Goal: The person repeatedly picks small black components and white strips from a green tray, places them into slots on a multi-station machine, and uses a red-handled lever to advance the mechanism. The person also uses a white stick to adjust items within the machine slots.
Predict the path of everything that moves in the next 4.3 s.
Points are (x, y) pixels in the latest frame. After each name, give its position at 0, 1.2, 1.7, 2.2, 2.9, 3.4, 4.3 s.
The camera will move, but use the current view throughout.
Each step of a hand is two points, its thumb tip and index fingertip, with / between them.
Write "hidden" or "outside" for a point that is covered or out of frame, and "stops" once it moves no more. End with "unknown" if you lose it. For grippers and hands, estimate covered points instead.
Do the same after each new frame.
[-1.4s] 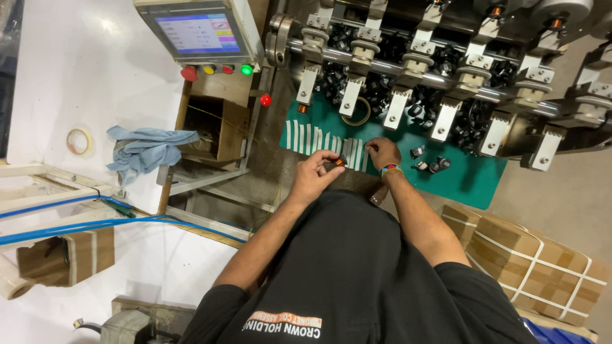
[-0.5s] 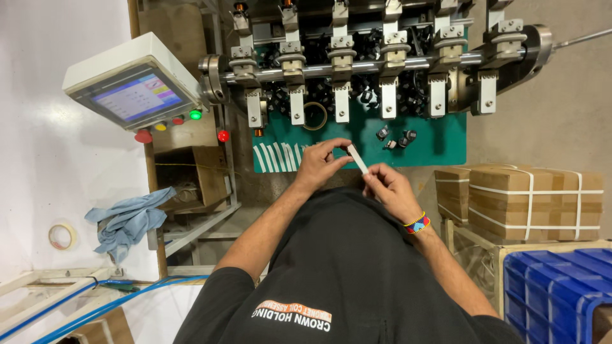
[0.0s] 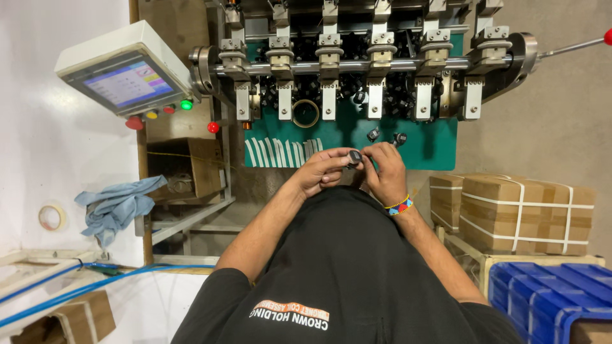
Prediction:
small copper-wound coil: (355, 157) (384, 149) stops
small copper-wound coil: (247, 125) (247, 125) (247, 125) (276, 136) (318, 152) (338, 147) (289, 164)
left hand: (344, 159)/(355, 154) (258, 120)/(251, 114) (281, 146)/(282, 142) (245, 158)/(238, 147) (316, 159)/(319, 142) (335, 157)/(336, 140) (293, 172)/(283, 160)
right hand: (363, 157)/(364, 152) (381, 150)/(387, 144) (281, 149)/(280, 142) (260, 140)/(259, 159) (337, 147)/(326, 173) (352, 149)/(351, 161) (312, 138)/(312, 134)

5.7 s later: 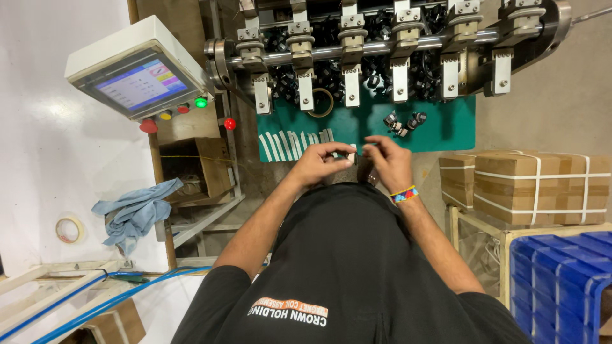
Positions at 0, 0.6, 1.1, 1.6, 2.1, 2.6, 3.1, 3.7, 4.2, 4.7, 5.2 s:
small copper-wound coil: (349, 156) (382, 149) (423, 137) hidden hidden hidden hidden hidden hidden hidden hidden
bunch of taped coils: (404, 123) (404, 123) (404, 123) (397, 123) (393, 122) (393, 118) (401, 116) (350, 143) (273, 207) (186, 321) (184, 330)
left hand: (348, 162)/(352, 144) (383, 160)/(374, 126) (392, 148)/(377, 133) (381, 166)/(372, 157) (359, 169)/(351, 162) (346, 174)/(339, 167) (355, 171)/(348, 164) (333, 138)/(345, 121) (266, 198)/(285, 178) (193, 298)/(184, 308) (187, 309)/(169, 324)
right hand: (368, 146)/(367, 140) (393, 158)/(389, 143) (417, 137)/(426, 127) (380, 138)/(387, 100) (396, 118)/(410, 94) (380, 126)/(381, 109) (389, 123)/(392, 106) (345, 151)/(344, 133) (275, 228)/(262, 200) (321, 194)/(314, 179) (328, 138)/(322, 119)

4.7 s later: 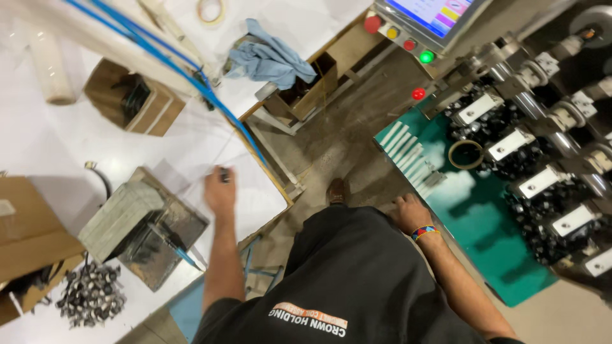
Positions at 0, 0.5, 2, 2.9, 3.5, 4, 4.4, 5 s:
bunch of taped coils: (224, 175) (215, 179) (244, 209) stops
handful of black bobbins: hidden hidden hidden hidden (511, 195) (462, 226) (454, 222) (474, 225)
left hand: (232, 163)/(217, 161) (221, 165)/(200, 158) (477, 243)/(486, 208) (506, 218)/(521, 211) (496, 224)/(520, 217) (487, 212)/(482, 235) (481, 225)/(468, 231) (472, 229)/(491, 221)
right hand: (387, 212)/(394, 197) (440, 186)/(452, 171) (501, 253)/(515, 247) (441, 289)/(435, 286) (444, 285)/(438, 283) (479, 245)/(488, 241) (472, 223)/(478, 217) (480, 229)/(478, 223)

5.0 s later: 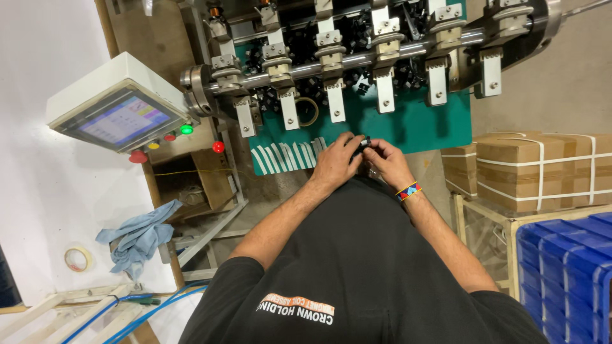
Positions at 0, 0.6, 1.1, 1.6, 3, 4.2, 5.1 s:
handful of black bobbins: (358, 153) (361, 161) (381, 165) (398, 157) (370, 166) (347, 179) (348, 169)
black plastic bobbin: (364, 144) (479, 107) (484, 102) stops
black plastic bobbin: hidden hidden hidden (416, 143) (433, 111) stops
black plastic bobbin: hidden hidden hidden hidden (385, 156) (386, 121) (389, 118)
left hand: (360, 157)/(362, 137) (368, 154)/(366, 145) (388, 154)/(386, 154) (403, 137)/(402, 141) (370, 146)/(373, 150) (351, 165)/(351, 156) (355, 167)/(357, 158)
right hand: (366, 147)/(362, 143) (478, 107)/(470, 107) (479, 96)/(469, 100) (411, 152)/(413, 134) (385, 156)/(384, 148) (381, 124)/(384, 117) (385, 126)/(391, 119)

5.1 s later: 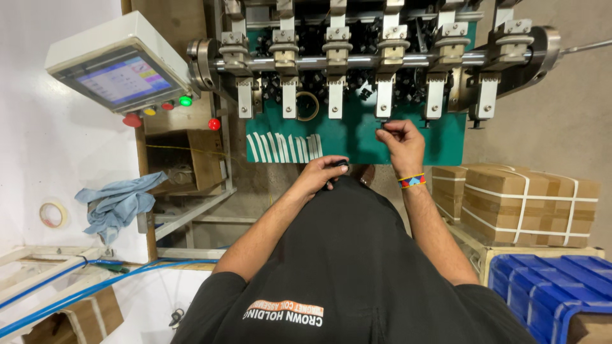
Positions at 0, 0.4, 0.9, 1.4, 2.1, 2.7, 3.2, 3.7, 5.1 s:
handful of black bobbins: (338, 169) (337, 164) (342, 166) (342, 166) (314, 172) (299, 168) hidden hidden hidden
black plastic bobbin: hidden hidden hidden hidden hidden (305, 147) (294, 126) stops
black plastic bobbin: hidden hidden hidden hidden hidden hidden (280, 161) (267, 149) (248, 125)
left hand: (345, 168)/(348, 160) (343, 167)/(345, 154) (345, 168)/(348, 156) (345, 169)/(347, 155) (320, 151)/(324, 155) (305, 143)/(307, 145) (280, 148)/(288, 150) (276, 154)/(270, 141) (275, 174)/(274, 170)
right hand: (380, 133)/(387, 127) (379, 132)/(386, 127) (378, 133)/(385, 128) (379, 127)/(386, 122) (339, 128)/(337, 125) (319, 147)/(318, 135) (293, 130)/(297, 126) (290, 134)/(291, 131) (267, 138)/(269, 129)

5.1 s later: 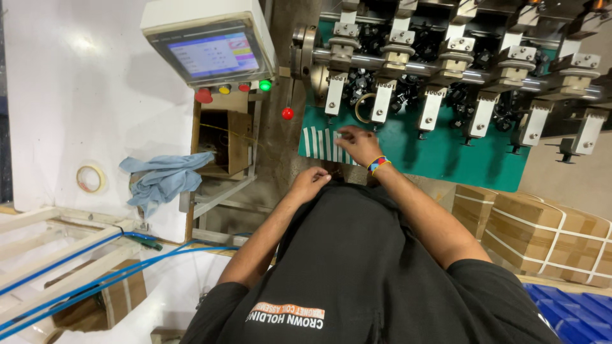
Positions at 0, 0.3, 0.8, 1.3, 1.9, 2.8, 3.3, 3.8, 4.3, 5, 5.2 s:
masking tape roll: (368, 108) (368, 109) (386, 153) (440, 173) (442, 187) (447, 187) (444, 187) (439, 200) (448, 201) (442, 196) (443, 196)
left hand: (333, 173)/(329, 169) (342, 177)/(339, 171) (378, 163)/(375, 150) (435, 182)/(434, 171) (442, 194)/(439, 188) (452, 199)/(453, 188) (453, 196)/(450, 190) (447, 203)/(442, 195) (457, 155)/(458, 150) stops
right hand: (335, 136)/(337, 127) (372, 113)/(369, 105) (392, 173)/(388, 165) (441, 192)/(444, 188) (446, 204)/(449, 199) (449, 200)/(453, 197) (449, 198)/(449, 195) (448, 210)/(447, 201) (464, 184)/(448, 192) (460, 176)/(444, 184) (460, 176)/(445, 184)

